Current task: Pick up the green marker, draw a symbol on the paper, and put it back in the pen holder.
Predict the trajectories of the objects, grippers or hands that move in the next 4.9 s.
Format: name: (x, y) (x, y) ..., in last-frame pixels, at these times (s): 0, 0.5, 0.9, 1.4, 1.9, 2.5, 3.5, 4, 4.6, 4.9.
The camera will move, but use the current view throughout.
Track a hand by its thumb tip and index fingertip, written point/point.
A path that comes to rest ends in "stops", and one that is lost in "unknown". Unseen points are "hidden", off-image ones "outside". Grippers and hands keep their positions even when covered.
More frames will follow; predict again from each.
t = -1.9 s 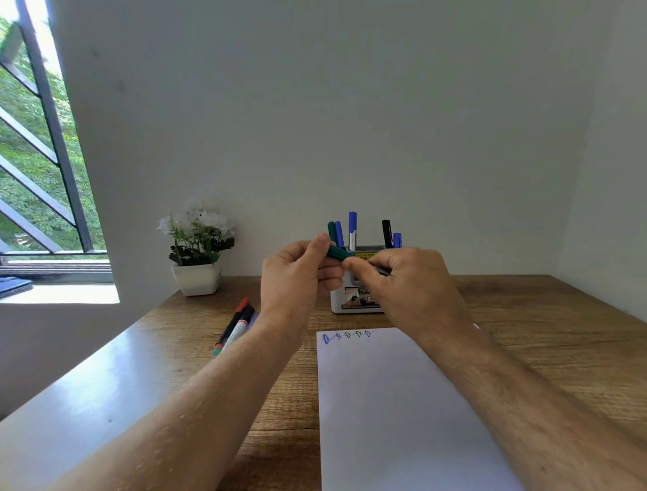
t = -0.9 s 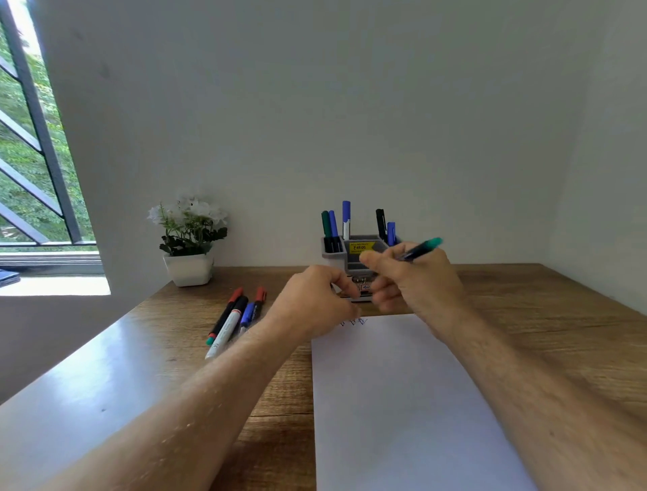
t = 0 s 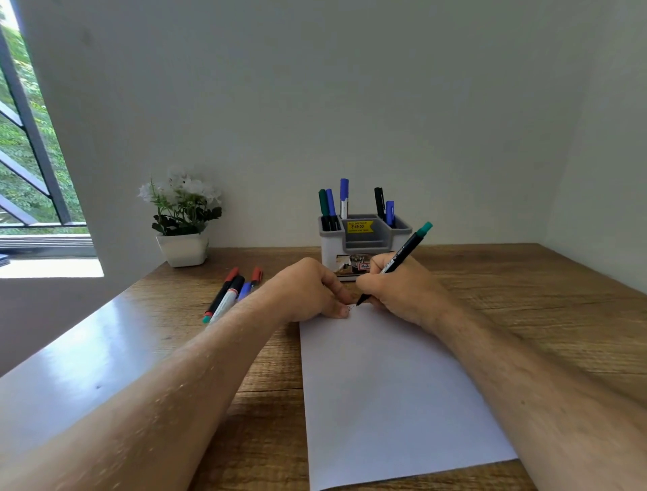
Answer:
green marker: (395, 262) (393, 264) (392, 264) (393, 264) (415, 245) (410, 234) (370, 233) (341, 244) (332, 241) (317, 222)
green marker cap: hidden hidden hidden hidden hidden (322, 235) (325, 231) (308, 235) (295, 222) (281, 192)
left hand: (350, 313)/(354, 303) (350, 312)/(355, 302) (350, 312)/(356, 303) (350, 312)/(354, 302) (347, 264)/(352, 266) (314, 230)/(326, 215) (314, 215)/(313, 228) (295, 219)/(286, 224) (315, 225)/(283, 210) (302, 202)/(269, 176)
right hand: (356, 283)/(372, 290) (354, 284)/(368, 292) (355, 283)/(368, 293) (356, 287)/(374, 293) (370, 256)/(380, 265) (385, 229)/(373, 230) (371, 226)/(349, 225) (354, 241)/(350, 245) (352, 237)/(347, 255) (366, 232)/(357, 247)

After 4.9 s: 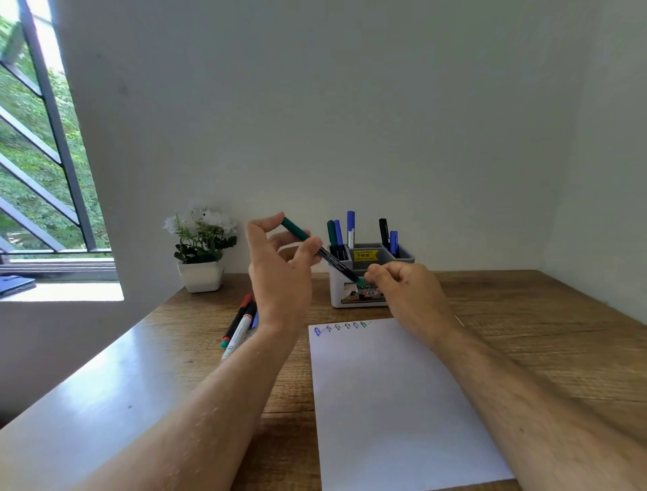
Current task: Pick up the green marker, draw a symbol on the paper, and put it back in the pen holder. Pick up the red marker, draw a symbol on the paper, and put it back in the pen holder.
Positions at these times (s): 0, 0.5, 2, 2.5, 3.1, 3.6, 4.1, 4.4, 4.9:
green marker: (327, 255) (328, 220) (335, 244) stops
red marker: (273, 315) (273, 315) (273, 315) (273, 315) hidden hidden (307, 283) (359, 250) (377, 261)
green marker cap: (294, 229) (316, 192) (332, 232) stops
red marker cap: (271, 302) (271, 302) (271, 302) hidden hidden hidden (305, 239) (329, 220) (352, 243)
left hand: (313, 238)/(285, 217) (325, 200)/(311, 178) (288, 277)/(276, 276) (286, 307)/(273, 292) (274, 288)/(275, 284) (286, 296)/(285, 284) (308, 241)/(297, 220) (336, 222)/(321, 202) (344, 234)/(340, 226)
right hand: (371, 263)/(363, 277) (361, 276)/(360, 285) (348, 290)/(352, 303) (345, 295)/(349, 303) (344, 296)/(349, 305) (345, 297)/(348, 306) (347, 289)/(347, 291) (358, 254)/(366, 226) (363, 251)/(365, 250)

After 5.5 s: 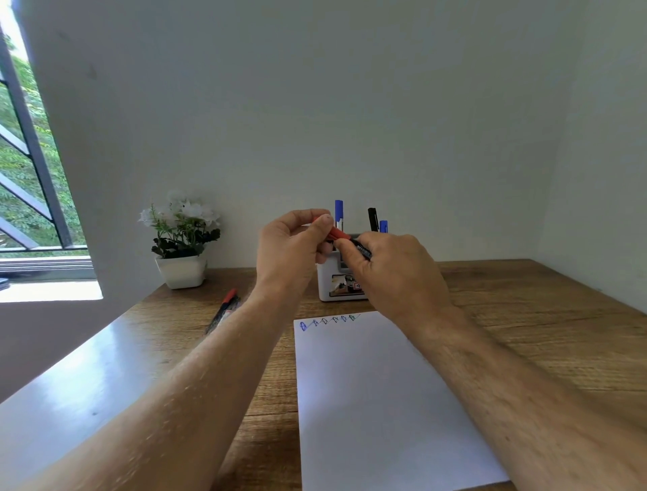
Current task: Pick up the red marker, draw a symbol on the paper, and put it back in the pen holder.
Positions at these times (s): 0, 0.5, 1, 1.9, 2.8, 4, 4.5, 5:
red marker: (361, 249) (374, 229) (392, 278) (396, 281) (393, 282) (402, 254) (403, 255) (372, 246)
red marker cap: (337, 234) (307, 209) (317, 242) (336, 297) (336, 297) (332, 260) (344, 266) (332, 241)
left hand: (325, 219)/(327, 218) (302, 220)/(305, 209) (339, 269)/(346, 270) (355, 333)/(349, 323) (353, 330)/(352, 323) (322, 270)/(335, 267) (331, 273)/(344, 268) (324, 235)/(331, 237)
right hand: (337, 239)/(347, 254) (370, 223)/(357, 244) (387, 241)/(368, 230) (361, 299)/(378, 311) (360, 300)/(374, 310) (377, 255)/(366, 252) (373, 250)/(365, 254) (378, 238)/(354, 238)

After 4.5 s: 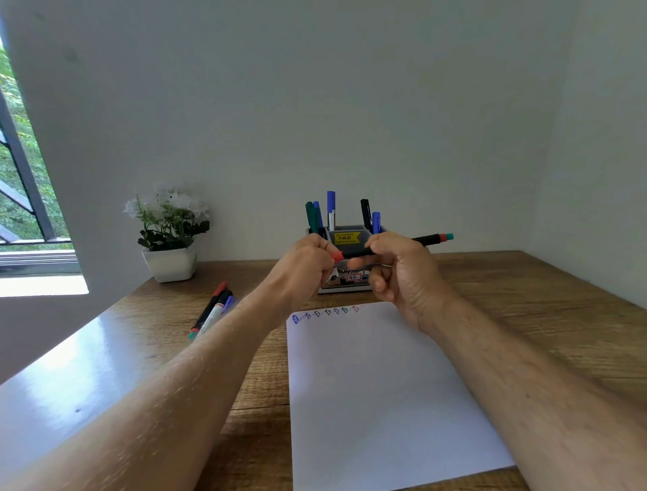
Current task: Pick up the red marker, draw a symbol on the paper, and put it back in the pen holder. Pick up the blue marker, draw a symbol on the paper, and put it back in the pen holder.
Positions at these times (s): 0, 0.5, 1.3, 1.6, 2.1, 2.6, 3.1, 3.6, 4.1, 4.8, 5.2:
red marker: (396, 246) (365, 236) (329, 254) (331, 252) (332, 245) (341, 181) (385, 201) hidden hidden (376, 222) (376, 222)
blue marker: (227, 306) (227, 306) (227, 306) (227, 306) (227, 306) (227, 306) (227, 306) (227, 306) (227, 306) (227, 306) (233, 320)
red marker cap: (337, 257) (324, 231) (305, 239) (307, 234) (302, 222) (323, 150) (383, 171) hidden hidden (374, 215) (374, 215)
blue marker cap: (229, 303) (229, 303) (229, 303) (229, 303) (229, 303) (229, 303) (229, 303) (229, 303) (229, 303) (229, 303) (252, 291)
left hand: (323, 264)/(337, 260) (316, 226)/(324, 228) (290, 226)/(295, 222) (292, 225)/(300, 217) (319, 230)/(294, 198) (338, 170)/(310, 123) (385, 188)/(377, 148) (376, 215)/(379, 212) (366, 206)/(378, 197) (267, 268)/(249, 264) (233, 285)/(228, 276)
right hand: (366, 241)/(358, 245) (371, 228)/(347, 228) (330, 253)/(333, 257) (336, 247)/(335, 257) (345, 239)/(338, 255) (380, 273)/(369, 280) (374, 278)/(368, 284) (370, 277)/(364, 284) (367, 274)/(361, 286) (359, 279)/(353, 296) (357, 276)/(353, 297)

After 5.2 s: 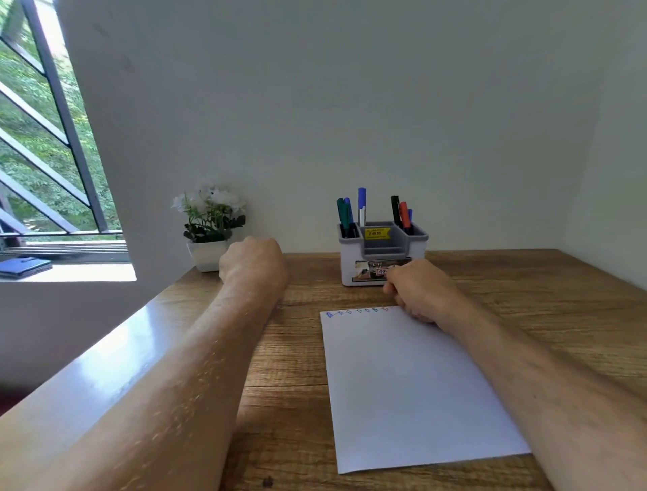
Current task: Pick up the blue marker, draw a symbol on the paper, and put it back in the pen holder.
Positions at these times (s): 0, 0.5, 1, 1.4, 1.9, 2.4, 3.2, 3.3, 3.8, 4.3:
blue marker: (272, 318) (282, 320) (349, 284) (370, 263) (368, 246) (382, 245) (405, 245) (405, 243) (409, 220) (411, 241)
blue marker cap: (286, 285) (310, 271) (339, 255) (340, 240) (342, 229) (355, 233) (351, 228) (347, 222) (343, 221) (369, 281)
left hand: (269, 276)/(265, 267) (300, 291)/(286, 281) (340, 240)/(340, 241) (334, 244)/(336, 233) (336, 231)/(342, 218) (346, 214)/(356, 225) (340, 216)/(345, 221) (336, 216)/(336, 216) (333, 227)/(357, 214) (393, 311)/(384, 293)
right hand: (387, 270)/(383, 290) (387, 275)/(381, 291) (385, 275)/(379, 288) (388, 248)/(376, 267) (360, 244)/(360, 238) (363, 239)/(362, 243) (379, 241)/(389, 255) (387, 240)/(387, 250) (402, 215)/(401, 196) (408, 243)/(409, 241)

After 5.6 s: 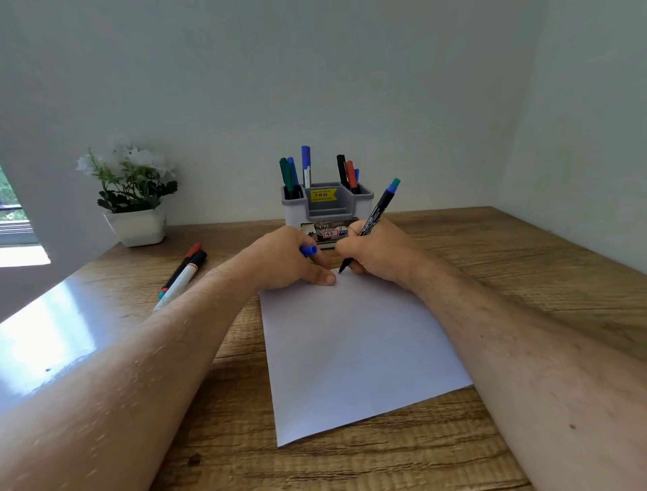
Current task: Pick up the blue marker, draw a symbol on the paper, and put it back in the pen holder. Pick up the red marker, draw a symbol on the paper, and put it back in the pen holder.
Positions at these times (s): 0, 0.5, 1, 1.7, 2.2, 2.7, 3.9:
blue marker: (370, 225) (368, 225) (369, 224) (385, 200) (375, 199) (368, 198) (298, 214)
blue marker cap: (308, 250) (309, 250) (309, 251) (300, 209) (305, 212) (313, 212) (266, 193)
left hand: (336, 280)/(329, 269) (336, 280)/(328, 270) (335, 280)/(330, 271) (290, 223)/(304, 216) (298, 216)/(306, 214) (306, 218)/(314, 212) (270, 190)/(256, 181)
right hand: (336, 247)/(349, 257) (334, 244)/(345, 256) (337, 247)/(352, 254) (343, 209)/(344, 211) (346, 197)/(327, 198) (334, 196)/(338, 199) (300, 213)/(311, 222)

